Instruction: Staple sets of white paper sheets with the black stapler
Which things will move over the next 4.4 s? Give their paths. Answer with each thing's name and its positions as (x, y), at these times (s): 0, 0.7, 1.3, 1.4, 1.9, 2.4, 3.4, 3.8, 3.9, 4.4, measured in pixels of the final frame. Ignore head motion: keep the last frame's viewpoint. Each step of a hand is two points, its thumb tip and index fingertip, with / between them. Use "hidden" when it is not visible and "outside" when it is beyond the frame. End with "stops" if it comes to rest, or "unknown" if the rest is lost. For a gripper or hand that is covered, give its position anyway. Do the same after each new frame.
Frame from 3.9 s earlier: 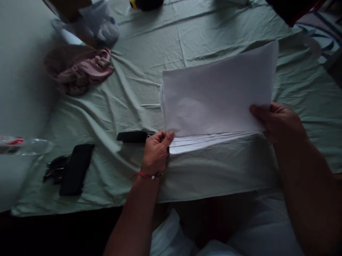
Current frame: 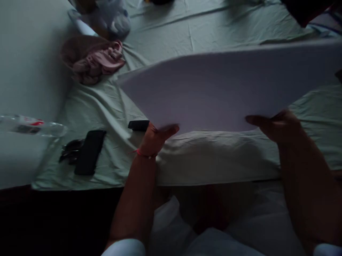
stack of white paper sheets: (219, 91) (211, 103) (225, 97) (224, 95) (223, 102) (221, 101) (220, 101) (218, 101) (215, 102) (218, 99)
black stapler: (141, 126) (141, 126) (141, 126) (141, 126) (157, 128) stops
left hand: (180, 125)/(174, 116) (179, 120)/(179, 119) (151, 121)/(153, 114) (153, 125)/(156, 117) (150, 134)/(158, 124) (149, 133)/(157, 124) (159, 115)/(160, 106) (167, 121)/(165, 112) (167, 120)/(166, 113) (173, 123)/(169, 114)

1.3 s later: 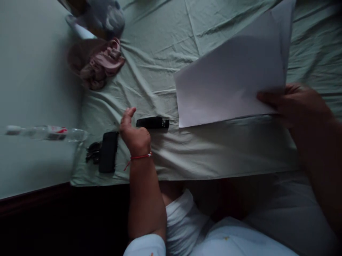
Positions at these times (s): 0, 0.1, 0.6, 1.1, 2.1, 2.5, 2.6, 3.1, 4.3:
stack of white paper sheets: (236, 78) (234, 76) (233, 85) (231, 84) (229, 84) (227, 85) (224, 86) (228, 82) (228, 86)
black stapler: (153, 123) (153, 123) (164, 124) (164, 123) (165, 125) (166, 126) (165, 124) (165, 123) (145, 125)
left hand: (156, 117)/(157, 110) (159, 121)/(161, 112) (158, 130)/(164, 120) (157, 129)/(163, 120) (164, 110)/(164, 100) (173, 115)/(170, 106) (173, 115)/(171, 107) (179, 116)/(174, 108) (182, 110)/(179, 122)
right hand: (255, 92)/(261, 96) (253, 92)/(259, 95) (251, 96)/(261, 99) (252, 100)/(256, 98) (250, 100)/(255, 99) (249, 99)/(253, 98) (248, 99)/(251, 98) (249, 96)/(254, 97) (260, 87)/(261, 86)

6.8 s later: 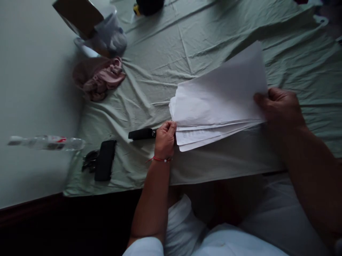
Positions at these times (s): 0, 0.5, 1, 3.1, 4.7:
stack of white paper sheets: (220, 97) (220, 96) (220, 96) (213, 91) (217, 110)
left hand: (180, 121)/(176, 126) (178, 127)/(172, 116) (177, 125)/(166, 114) (174, 122)/(166, 122) (179, 130)/(172, 127)
right hand: (254, 97)/(253, 97) (256, 93)/(256, 94) (253, 90)/(259, 97) (235, 114)/(241, 106) (238, 118)/(245, 109)

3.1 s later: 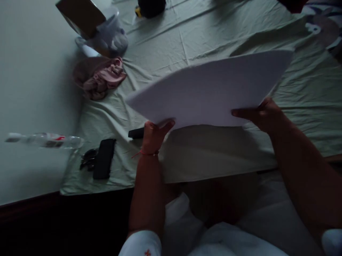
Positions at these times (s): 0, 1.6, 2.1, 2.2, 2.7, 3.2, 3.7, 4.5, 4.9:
stack of white paper sheets: (211, 92) (215, 111) (214, 98) (213, 97) (205, 95) (209, 94) (209, 107) (205, 100) (210, 92)
left hand: (173, 122)/(166, 121) (178, 130)/(172, 127) (177, 127)/(173, 124) (177, 127)/(173, 123) (172, 123)/(171, 120) (172, 127)/(164, 117) (175, 129)/(169, 125) (177, 125)/(176, 126) (179, 132)/(174, 129)
right hand: (232, 115)/(237, 107) (235, 119)/(241, 110) (232, 118)/(238, 108) (232, 118)/(236, 108) (234, 111)/(236, 112) (231, 118)/(238, 110) (233, 114)/(234, 105) (233, 108)/(236, 108) (236, 101)/(246, 101)

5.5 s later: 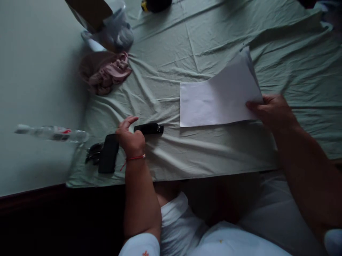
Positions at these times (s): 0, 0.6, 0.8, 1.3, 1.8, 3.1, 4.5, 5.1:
stack of white paper sheets: (222, 97) (221, 88) (218, 92) (211, 99) (213, 97) (214, 98) (214, 97) (216, 86)
black stapler: (149, 129) (159, 130) (160, 129) (160, 128) (163, 129) (164, 130) (158, 129) (146, 129)
left hand: (140, 130)/(140, 118) (158, 134)/(162, 125) (159, 134)/(164, 124) (162, 133)/(165, 123) (165, 133)/(170, 124) (166, 120)/(167, 113) (167, 123)/(164, 117) (165, 110)/(168, 110)
right hand: (246, 105)/(246, 105) (244, 102)/(250, 99) (241, 103)/(247, 100) (235, 109)/(240, 106) (234, 107)/(236, 104) (235, 108)/(236, 105) (236, 106)/(238, 104) (243, 100)/(246, 97)

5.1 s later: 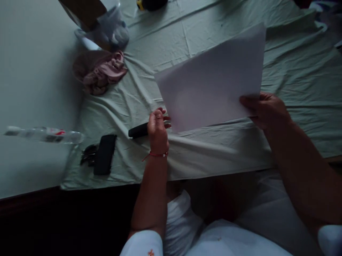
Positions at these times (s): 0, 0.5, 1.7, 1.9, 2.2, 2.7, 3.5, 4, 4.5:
stack of white paper sheets: (213, 85) (212, 94) (222, 86) (221, 86) (221, 84) (214, 76) (211, 78) (218, 103) (218, 102)
left hand: (161, 110)/(164, 110) (174, 112)/(171, 120) (185, 116)/(175, 125) (181, 113)/(175, 125) (180, 124)/(176, 118) (167, 109)/(169, 115) (171, 119)/(163, 121) (175, 129)/(167, 122) (179, 131)/(171, 125)
right hand: (239, 100)/(243, 97) (243, 98)/(246, 95) (249, 88)/(255, 92) (249, 90)/(252, 93) (249, 91)/(253, 88) (247, 98)/(250, 90) (251, 100)/(261, 93) (245, 112)/(256, 102) unknown

